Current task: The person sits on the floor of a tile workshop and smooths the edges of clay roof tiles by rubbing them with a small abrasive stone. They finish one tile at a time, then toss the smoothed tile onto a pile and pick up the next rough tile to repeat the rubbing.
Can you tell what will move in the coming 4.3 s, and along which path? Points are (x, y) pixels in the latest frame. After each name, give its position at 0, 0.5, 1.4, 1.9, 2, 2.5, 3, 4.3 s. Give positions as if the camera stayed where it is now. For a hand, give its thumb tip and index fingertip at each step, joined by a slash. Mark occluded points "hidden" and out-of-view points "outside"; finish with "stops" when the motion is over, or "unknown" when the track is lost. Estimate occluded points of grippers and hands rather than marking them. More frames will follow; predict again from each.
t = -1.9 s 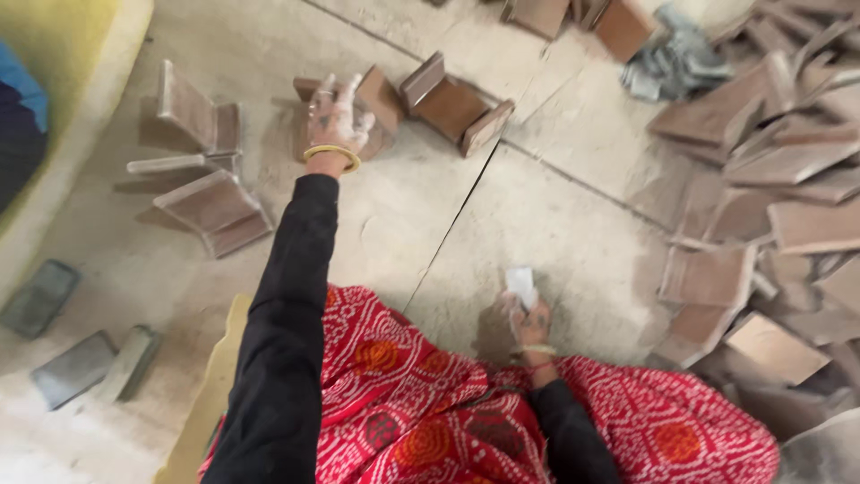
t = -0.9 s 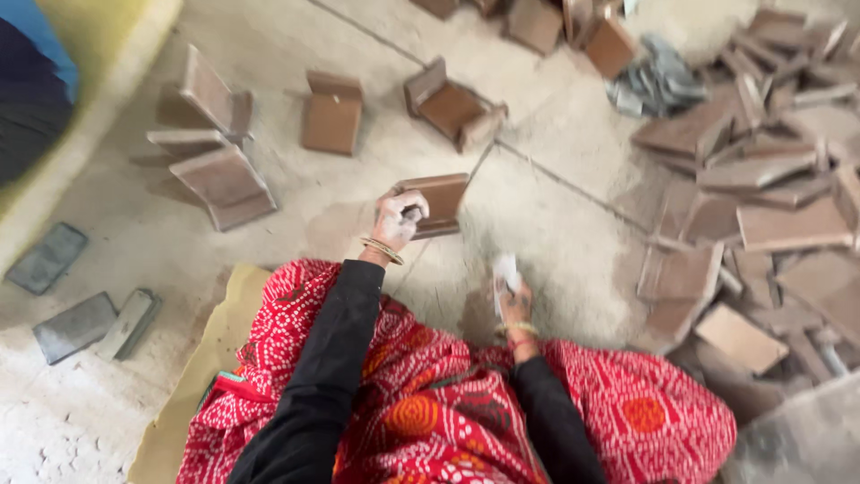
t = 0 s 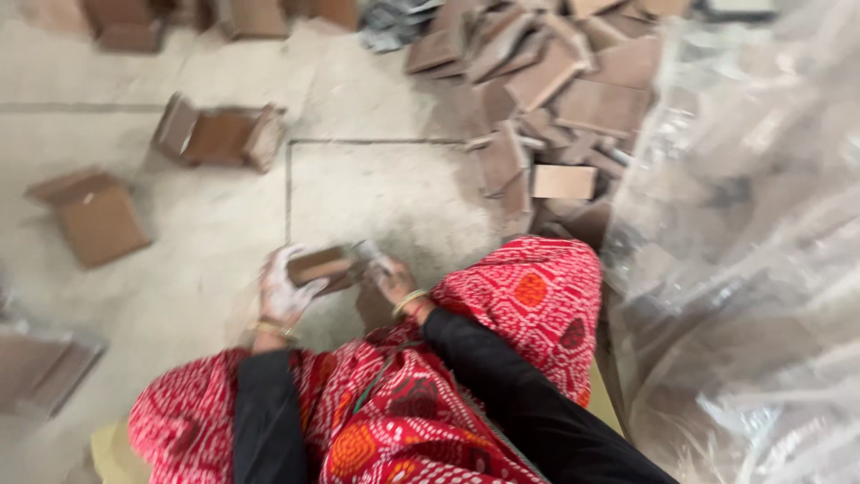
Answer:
brown T-shaped tile piece: (322, 269) (315, 271) (315, 271) (315, 271) (315, 271) (310, 265) (346, 249) (350, 273)
small white-grey abrasive pad: (370, 257) (364, 248) (389, 227) (388, 234) (381, 245) (381, 250) (381, 256) (362, 257)
left hand: (326, 279)/(299, 248) (372, 339)/(370, 318) (397, 321)/(391, 315) (393, 324)/(384, 321) (392, 333)/(384, 332) (339, 242)/(315, 247) (368, 247)/(352, 247) (357, 275)/(359, 259)
right hand: (367, 261)/(365, 251) (357, 248)/(355, 247) (394, 225)/(380, 227) (384, 275)/(367, 238) (387, 251)/(369, 257) (385, 238)/(373, 237) (377, 237)/(369, 237) (370, 273)/(364, 245)

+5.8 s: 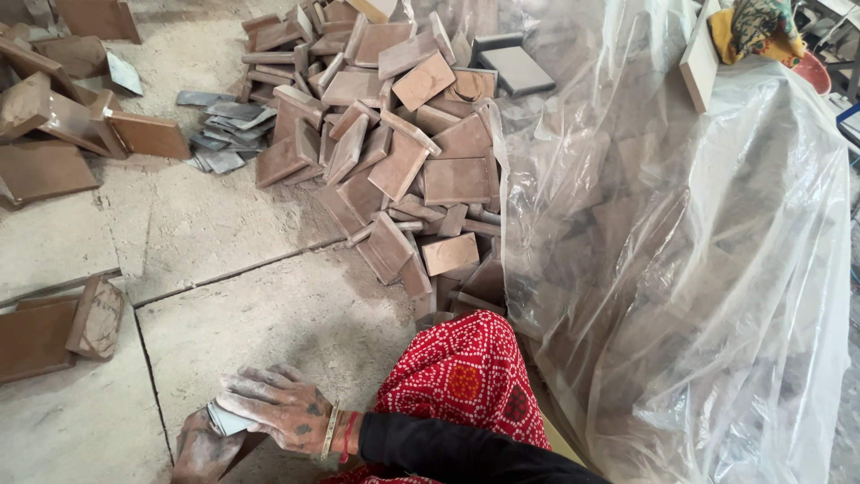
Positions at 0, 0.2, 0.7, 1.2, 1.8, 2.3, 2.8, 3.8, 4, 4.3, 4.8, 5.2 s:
brown T-shaped tile piece: (222, 437) (235, 444) (246, 433) (248, 438) (233, 416) (242, 441) (247, 435) (242, 418) (243, 440) (246, 413) (249, 440) (251, 435)
small white-grey abrasive pad: (231, 417) (219, 427) (234, 409) (236, 404) (300, 344) (243, 415) (229, 400) (264, 378) (215, 412) (259, 361) (193, 439) (209, 421)
left hand: (250, 417)/(245, 393) (258, 423)/(249, 397) (250, 416)/(247, 394) (259, 420)/(242, 400) (261, 402)/(247, 382) (197, 412)/(215, 384) (256, 417)/(246, 399) (252, 395)/(238, 392) (248, 404)/(238, 385) (261, 399)/(247, 381) stops
right hand: (247, 435)/(222, 399) (235, 445)/(210, 409) (251, 423)/(227, 389) (261, 417)/(242, 386) (326, 368)/(307, 343) (279, 419)/(244, 400) (251, 409)/(227, 377) (285, 389)/(251, 363) (244, 410)/(213, 390) (277, 371)/(251, 349) (220, 422)/(182, 416) (238, 401)/(207, 387)

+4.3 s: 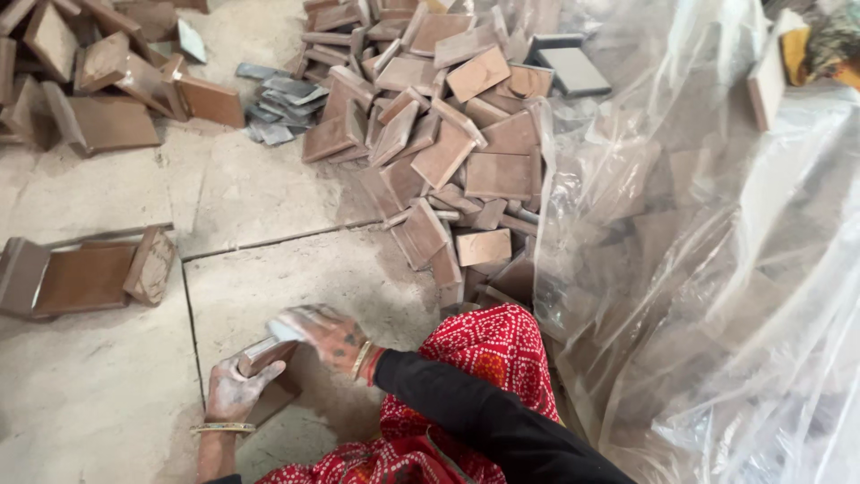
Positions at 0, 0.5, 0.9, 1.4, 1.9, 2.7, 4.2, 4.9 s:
brown T-shaped tile piece: (271, 374) (269, 400) (272, 395) (266, 400) (277, 386) (278, 394) (283, 350) (282, 345)
small white-grey abrasive pad: (286, 328) (221, 390) (236, 377) (237, 363) (279, 343) (257, 349) (239, 379) (244, 369)
left hand: (283, 365)/(272, 346) (279, 363)/(268, 349) (280, 362)/(271, 346) (269, 368)/(265, 356) (285, 368)/(283, 345) (282, 373)/(274, 346) (272, 384)/(273, 371) (270, 380)/(263, 360)
right hand: (301, 340)/(280, 315) (246, 379)/(214, 368) (264, 363)/(238, 345) (275, 357)/(247, 334) (312, 348)/(281, 323) (284, 354)/(259, 327) (271, 381)/(244, 358) (287, 374)/(256, 345)

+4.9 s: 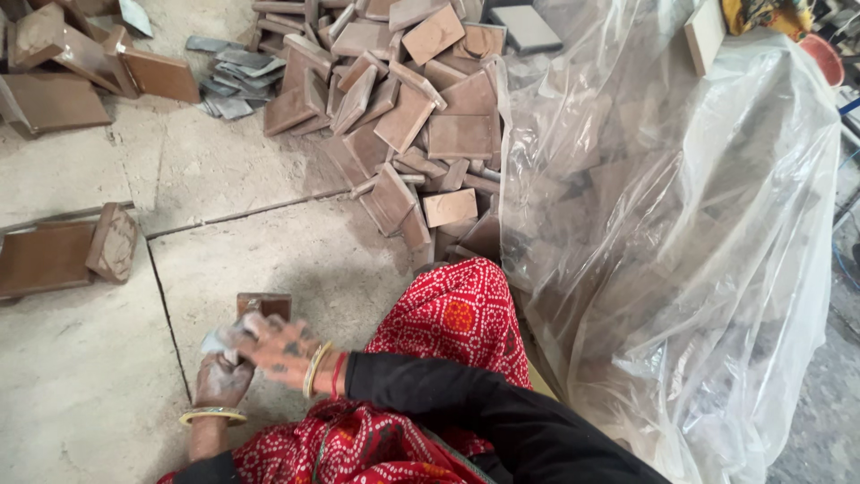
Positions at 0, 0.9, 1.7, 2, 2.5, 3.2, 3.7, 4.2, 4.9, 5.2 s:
brown T-shaped tile piece: (261, 320) (264, 330) (271, 321) (284, 316) (286, 319) (294, 321) (278, 314) (269, 322) (283, 325) (279, 328)
small white-grey abrasive pad: (223, 343) (256, 317) (271, 306) (286, 326) (290, 325) (279, 365) (263, 360) (260, 314) (285, 308) (290, 315)
left hand: (251, 354)/(242, 336) (274, 352)/(258, 323) (280, 356)/(258, 321) (301, 365)/(283, 331) (301, 370)/(282, 341) (301, 367)/(285, 354) (289, 358)/(270, 341) (277, 358)/(261, 347) (287, 371)/(273, 348) (292, 370)/(275, 336)
right hand: (267, 345)/(233, 319) (285, 334)/(263, 321) (304, 331)/(271, 296) (320, 323)/(284, 304) (323, 331)/(291, 306) (309, 360)/(275, 342) (307, 359)/(268, 343) (296, 334)/(264, 309) (307, 324)/(280, 300) (311, 324)/(275, 302)

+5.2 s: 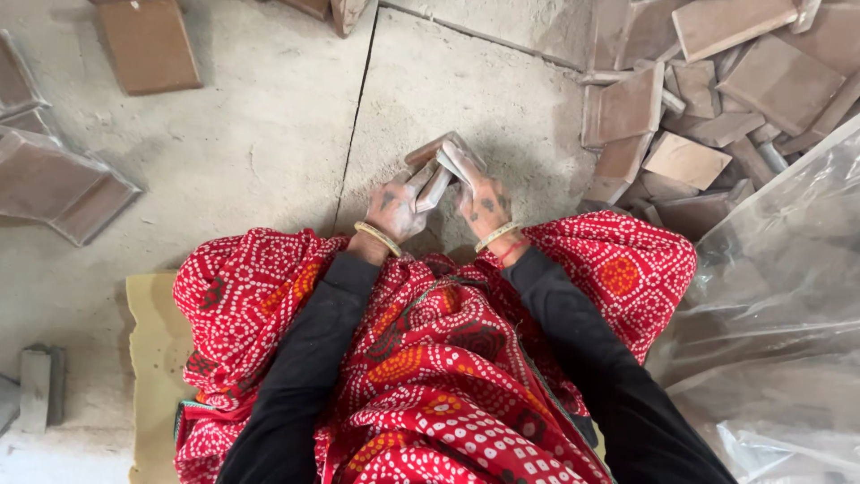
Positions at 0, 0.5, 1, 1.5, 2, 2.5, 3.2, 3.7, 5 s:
brown T-shaped tile piece: (435, 165) (430, 159) (433, 162) (431, 163) (426, 164) (430, 161) (437, 162) (421, 158) (405, 177)
small white-grey abrasive pad: (453, 161) (476, 173) (445, 162) (432, 159) (445, 150) (441, 166) (414, 197) (431, 150) (462, 161)
left hand: (422, 208)/(429, 171) (426, 183)/(420, 152) (432, 190)/(436, 163) (422, 192)/(412, 188) (416, 184)/(422, 173) (415, 194)/(424, 162) (419, 194)/(419, 177) (416, 185)/(411, 163) (391, 180)/(382, 164)
right hand: (464, 182)/(450, 141) (465, 194)/(462, 172) (462, 187)/(451, 149) (449, 196)/(437, 150) (453, 184)/(448, 139) (453, 185)/(444, 146) (443, 212)/(431, 169) (451, 192)/(439, 151) (455, 177)/(458, 155)

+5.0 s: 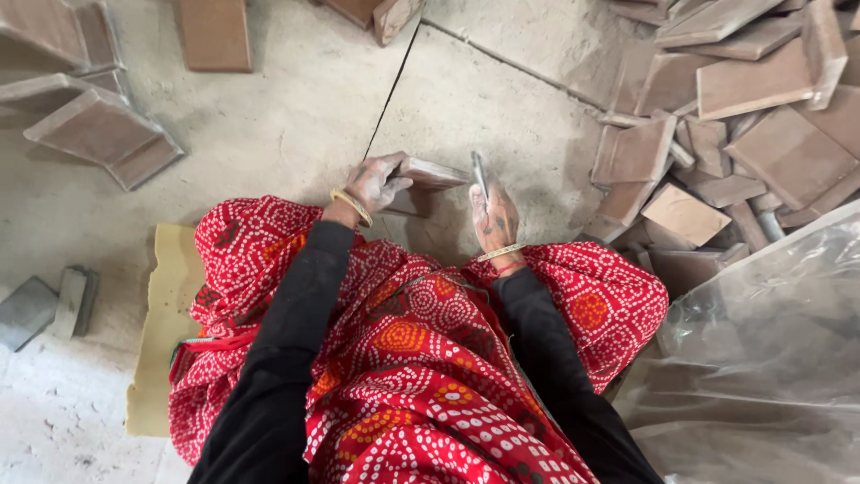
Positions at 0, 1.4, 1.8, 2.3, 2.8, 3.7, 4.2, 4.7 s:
brown T-shaped tile piece: (423, 181) (424, 167) (417, 185) (412, 190) (413, 197) (405, 179) (408, 175) (400, 192)
small white-grey abrasive pad: (480, 176) (499, 171) (456, 178) (429, 171) (425, 186) (408, 167) (408, 168) (435, 141)
left hand: (410, 182)/(405, 165) (413, 168)/(407, 138) (400, 170)/(394, 151) (408, 205)/(391, 174) (411, 203)/(398, 175) (411, 210)/(390, 172) (404, 207)/(387, 173) (397, 208)/(385, 176)
right hand: (470, 189)/(477, 170) (488, 184)/(498, 171) (450, 189)/(464, 160) (439, 203)/(438, 159) (458, 206)/(443, 171) (399, 184)/(420, 149) (397, 169)/(413, 140) (419, 155)/(435, 132)

